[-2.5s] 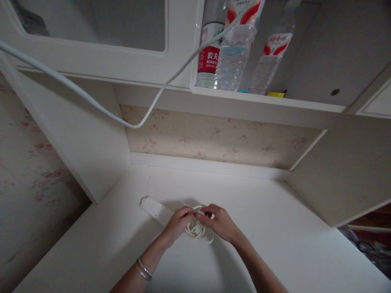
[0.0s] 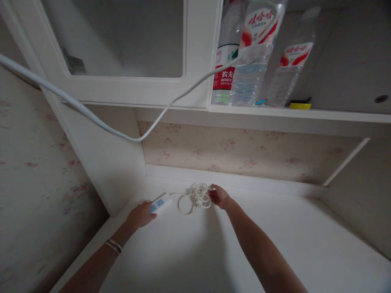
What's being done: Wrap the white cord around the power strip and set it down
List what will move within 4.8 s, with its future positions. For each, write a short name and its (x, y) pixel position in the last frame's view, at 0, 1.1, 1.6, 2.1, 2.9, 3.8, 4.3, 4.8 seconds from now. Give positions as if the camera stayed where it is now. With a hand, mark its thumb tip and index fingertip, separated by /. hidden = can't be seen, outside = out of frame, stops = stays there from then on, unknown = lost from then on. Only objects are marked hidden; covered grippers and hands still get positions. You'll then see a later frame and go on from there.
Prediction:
left hand: (156, 215)/(154, 208) (215, 258)/(205, 271) (216, 260)/(207, 274) (215, 260)/(210, 276) (215, 258)/(212, 273) stops

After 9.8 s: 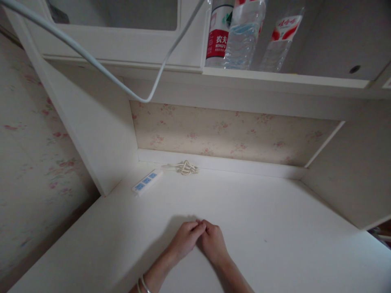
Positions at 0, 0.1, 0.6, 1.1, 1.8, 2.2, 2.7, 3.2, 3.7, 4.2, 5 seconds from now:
white power strip with cord: (147, 181) (147, 181) (147, 181) (147, 181) (147, 181) (146, 181) (146, 182) (152, 187) (153, 188) stops
left hand: (206, 223)/(201, 237) (206, 223)/(202, 237) (206, 223)/(202, 237) (204, 222)/(199, 235) (194, 210)/(190, 223) (195, 210)/(193, 223) (193, 208)/(189, 220) (185, 205)/(184, 204) (191, 209)/(189, 203) (200, 230)/(198, 210) (182, 205)/(184, 203)
right hand: (200, 224)/(197, 234) (200, 224)/(197, 234) (200, 223)/(197, 234) (200, 223)/(197, 234) (196, 180)/(195, 180) (188, 161)/(188, 167) (194, 183)/(193, 185) (215, 209)/(213, 210) (214, 213)/(216, 205) (211, 215)/(208, 200) (211, 208)/(207, 212)

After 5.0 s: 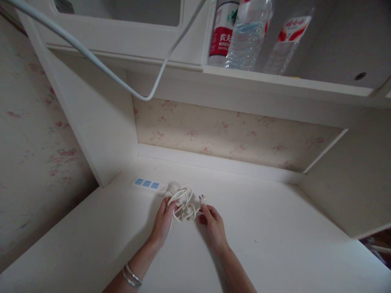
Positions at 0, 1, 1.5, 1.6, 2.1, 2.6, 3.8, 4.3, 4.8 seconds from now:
left hand: (176, 200)/(178, 199) (177, 205)/(171, 207) (196, 234)/(200, 233) (194, 229)/(198, 226) (188, 222)/(193, 215) (186, 218)/(192, 213) (187, 217)/(189, 212) (184, 215)/(186, 208) (186, 215)/(188, 213)
right hand: (204, 206)/(200, 209) (209, 204)/(205, 204) (208, 204)/(204, 205) (207, 204)/(203, 204) (205, 205)/(202, 203) (207, 204)/(203, 204) (202, 209)/(200, 204) (199, 212)/(200, 204) (194, 218)/(197, 211)

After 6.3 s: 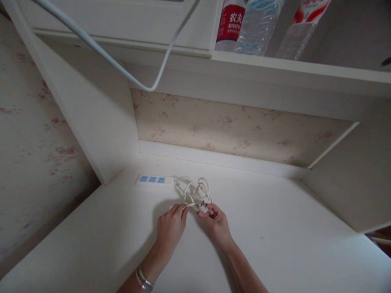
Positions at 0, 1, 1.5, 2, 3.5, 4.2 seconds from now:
white power strip with cord: (155, 180) (153, 181) (154, 182) (154, 181) (156, 189) (160, 190)
left hand: (186, 208)/(185, 208) (186, 209)/(185, 218) (193, 212)/(195, 216) (190, 209)/(194, 205) (182, 205)/(186, 206) (198, 225)/(203, 230)
right hand: (201, 213)/(204, 208) (196, 214)/(200, 208) (197, 212)/(197, 206) (203, 207)/(202, 200) (210, 203)/(206, 213) (212, 203)/(215, 215)

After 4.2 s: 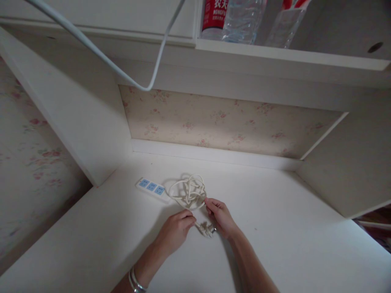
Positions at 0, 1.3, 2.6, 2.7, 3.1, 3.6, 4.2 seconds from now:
white power strip with cord: (153, 189) (149, 189) (146, 190) (146, 190) (140, 188) (139, 188) (132, 191)
left hand: (192, 221)/(198, 226) (190, 214)/(187, 214) (185, 211)/(190, 211) (184, 211)/(190, 210) (177, 209)/(184, 205) (185, 208)/(190, 201) (190, 208)/(191, 203)
right hand: (207, 199)/(209, 210) (202, 211)/(201, 210) unknown

